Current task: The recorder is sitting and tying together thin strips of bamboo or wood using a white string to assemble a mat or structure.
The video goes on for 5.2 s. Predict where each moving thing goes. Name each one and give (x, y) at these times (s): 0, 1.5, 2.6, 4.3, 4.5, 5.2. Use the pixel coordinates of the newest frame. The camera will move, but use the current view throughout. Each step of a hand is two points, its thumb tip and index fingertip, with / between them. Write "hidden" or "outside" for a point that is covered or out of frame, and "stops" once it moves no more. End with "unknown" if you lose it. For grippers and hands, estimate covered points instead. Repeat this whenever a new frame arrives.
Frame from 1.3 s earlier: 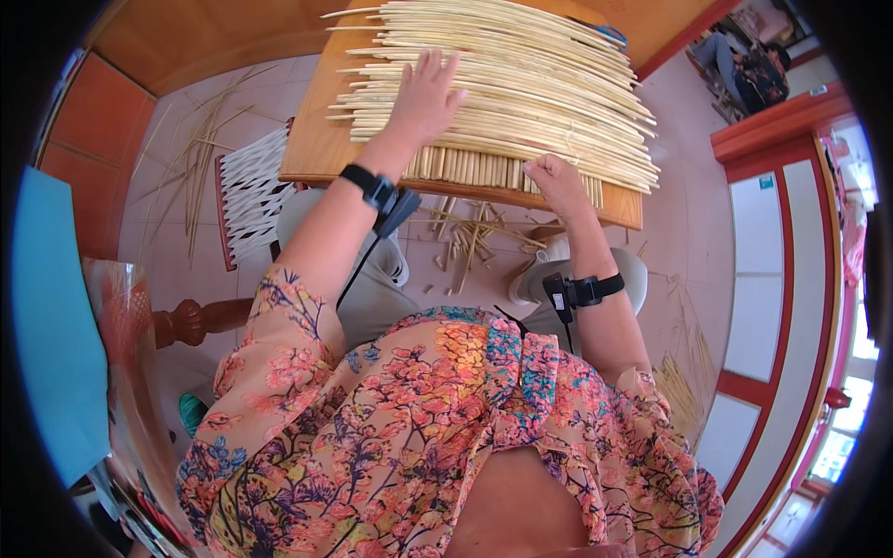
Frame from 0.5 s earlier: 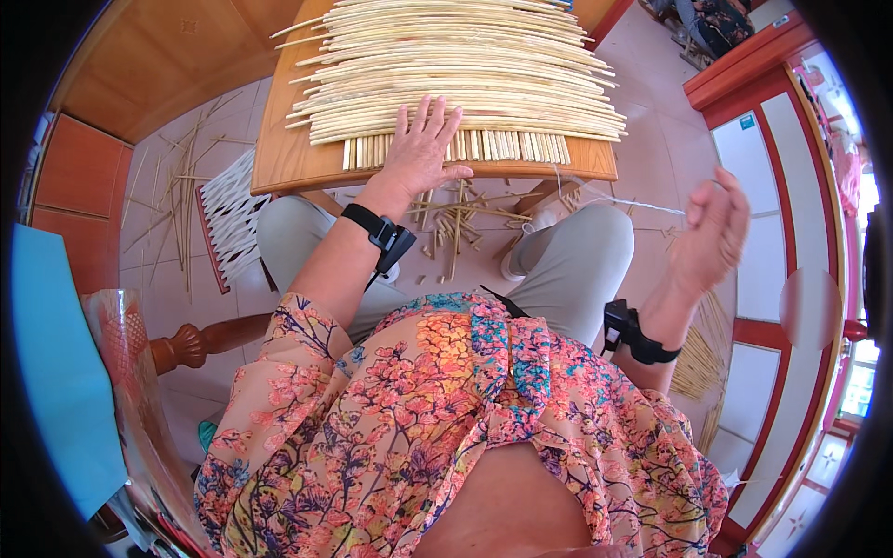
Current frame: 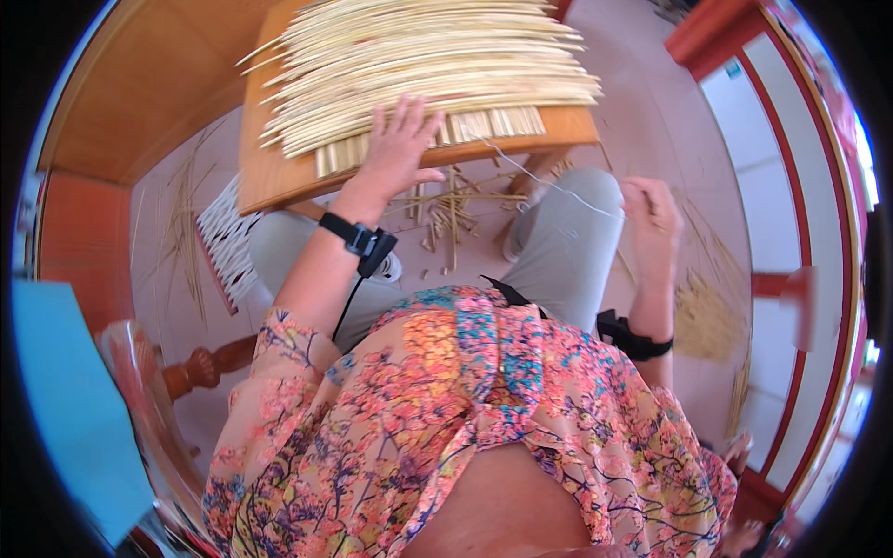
bunch of long bamboo strips: hidden hidden (621, 431) (693, 195) (558, 129) (435, 122)
white string with needle: (544, 181) (427, 152) stops
left hand: (437, 171)/(442, 108) (408, 151)/(412, 148) (318, 203)/(325, 201) (556, 236)/(593, 141) (474, 185)/(474, 158) (400, 151)/(393, 146)
right hand: (632, 183)/(630, 178) (574, 353)/(576, 352) (616, 399)/(616, 396) unknown

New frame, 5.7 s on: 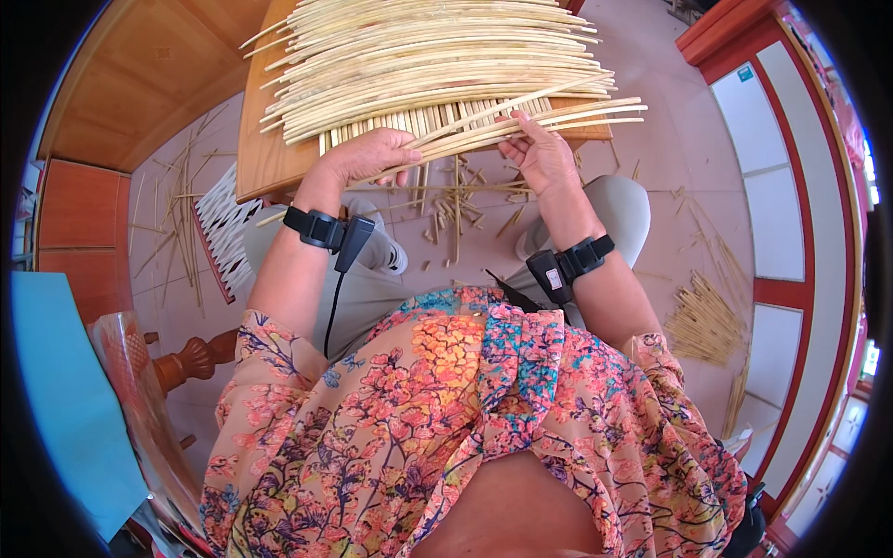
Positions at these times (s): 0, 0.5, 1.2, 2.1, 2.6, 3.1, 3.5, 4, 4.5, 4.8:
bunch of long bamboo strips: (453, 146) (463, 157) (465, 162) (488, 168) (465, 153) (506, 180) (513, 189) (472, 166) (464, 141) (442, 144)
single long bamboo strip: hidden hidden hidden hidden (781, 248) (609, 332) hidden hidden hidden hidden
left hand: (423, 153)/(417, 163) (435, 164)/(431, 179) (436, 171)/(427, 185) (441, 209)/(450, 198) (408, 210)/(416, 197) (447, 217)/(445, 216) (466, 219)/(465, 214) (435, 178)/(444, 151) (400, 131)/(392, 105) (410, 161)/(420, 168)
right hand: (524, 111)/(514, 110) (536, 124)/(523, 123) (536, 132)/(521, 129) (544, 135)/(544, 133) (808, 263)/(802, 255) (603, 329)/(608, 332) (654, 244)/(646, 245) (563, 151)/(552, 133) (549, 122)/(538, 121) (541, 117)/(530, 118)

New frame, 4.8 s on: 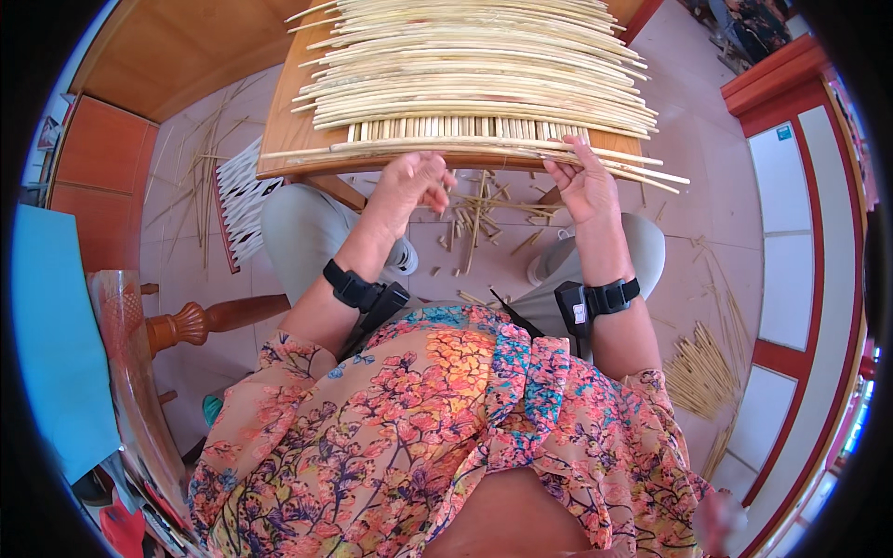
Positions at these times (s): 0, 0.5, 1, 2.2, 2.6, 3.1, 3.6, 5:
bunch of long bamboo strips: (474, 145) (468, 143) (467, 144) (471, 145) (473, 137) (483, 146) (492, 146) (479, 178)
left hand: (443, 160)/(450, 167) (389, 121)/(408, 122) (381, 125)/(398, 125) (438, 167)/(439, 163) (468, 167)/(481, 140) (466, 165)/(480, 139) (480, 149)/(497, 125) (445, 186)/(457, 165)
right hand: (578, 136)/(566, 134) (600, 138)/(584, 131) (612, 140)/(602, 133) (612, 141)/(605, 132) (612, 144)/(607, 136) (607, 145)/(603, 138) (610, 146)/(604, 137) (597, 201)/(588, 197)

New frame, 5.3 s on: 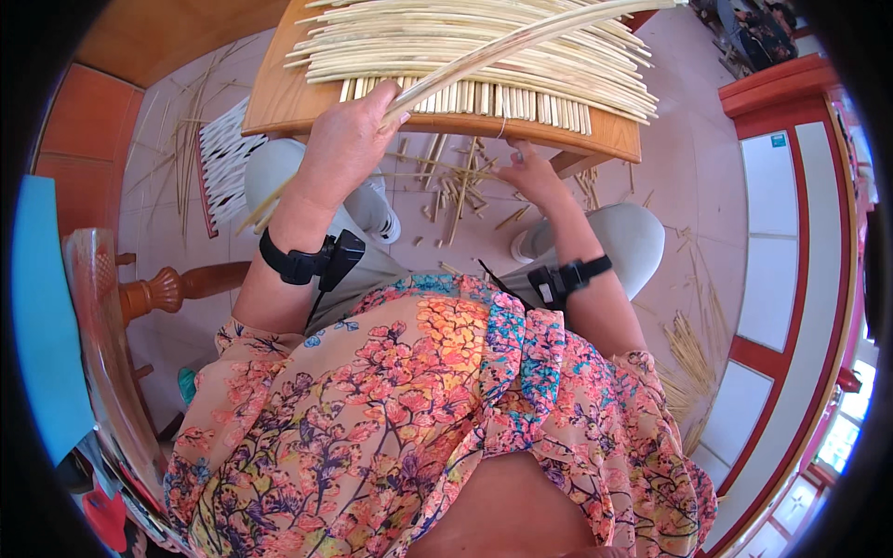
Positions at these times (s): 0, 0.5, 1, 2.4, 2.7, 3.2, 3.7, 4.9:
bunch of long bamboo strips: (426, 86) (414, 119) (422, 125) (426, 88) (439, 94) (452, 112) (488, 144) (454, 123)
white string with needle: (502, 131) (502, 131) (498, 145) (497, 147) (531, 144) (543, 175) (544, 188) (544, 176)
left hand: (405, 108)/(395, 89) (403, 136)/(391, 123) (423, 140)/(415, 126) (465, 85)/(477, 61) (473, 107)/(484, 84) (487, 116)/(482, 103) (520, 160)/(515, 160) (480, 143)/(474, 141)
right hand: (493, 162)/(508, 136) (482, 176)/(483, 155) (504, 156)/(495, 169) (502, 173)/(492, 191) (552, 150)/(535, 149) (549, 169)/(543, 170) (536, 178)/(538, 177) (563, 177)/(569, 171)

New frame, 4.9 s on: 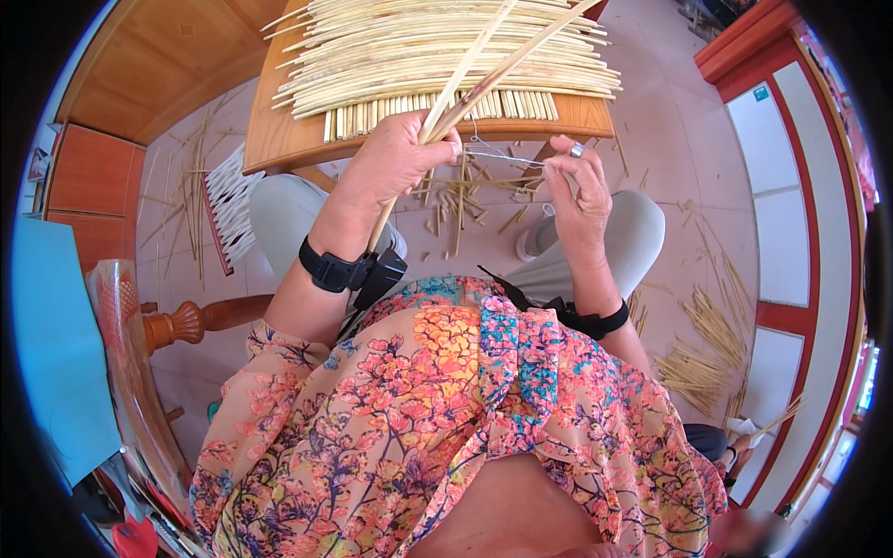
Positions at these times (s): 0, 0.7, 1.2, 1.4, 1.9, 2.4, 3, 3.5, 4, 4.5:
bunch of long bamboo strips: (430, 134) (463, 127) (382, 33) (384, 49) (395, 51) (352, 11) (430, 63) (473, 115) (403, 74) (462, 74)
white string with needle: (502, 156) (494, 161) (508, 181) (504, 176) (499, 177) (499, 184) (505, 161) (507, 164) (481, 174) (487, 152)
left hand: (458, 148)/(453, 147) (490, 145)/(487, 147) (417, 33)/(405, 15) (419, 51)/(410, 26) (406, 50)/(402, 41) outside/(360, 1) (441, 59)/(443, 65) (479, 116)/(478, 119) (450, 93)/(440, 84) (474, 84)/(486, 67)
right hand: (548, 167)/(552, 159) (506, 144)/(499, 140) (560, 154)/(554, 158) (556, 163)/(549, 168) (549, 163)/(544, 169) (543, 162)/(535, 163) (542, 132)/(539, 136) (549, 138)/(552, 140) (508, 141)/(515, 132) (493, 118)/(501, 112)

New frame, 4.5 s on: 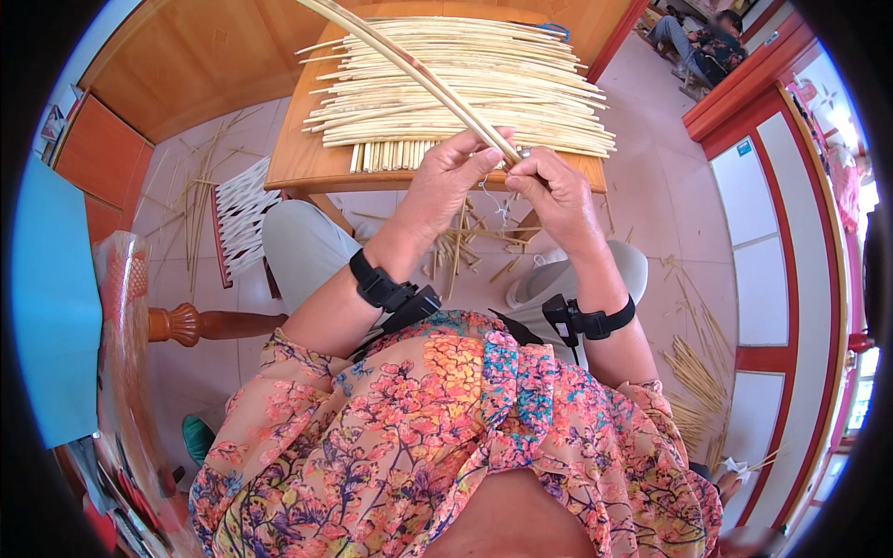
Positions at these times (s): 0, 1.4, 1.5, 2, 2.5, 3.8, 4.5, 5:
bunch of long bamboo strips: (488, 135) (519, 210) (519, 214) (520, 221) (517, 227) (497, 247) (505, 215) (489, 194)
white string with needle: (502, 209) (518, 238) (518, 236) (522, 239) (524, 237) (524, 238) (531, 222) (516, 220)
left hand: (499, 147)/(510, 131) (502, 212)/(495, 228) (502, 216)/(497, 230) (493, 225)/(498, 239) (489, 242)/(485, 251) (501, 224)/(501, 240) (514, 209)/(513, 221) (491, 194)/(490, 208)
right hand: (511, 179)/(517, 174) (541, 206)/(543, 211) (539, 208)/(542, 213) (544, 209)/(550, 218) (546, 209)/(553, 217) (553, 203)/(564, 213) (557, 178)/(566, 186) (548, 179)/(553, 187)

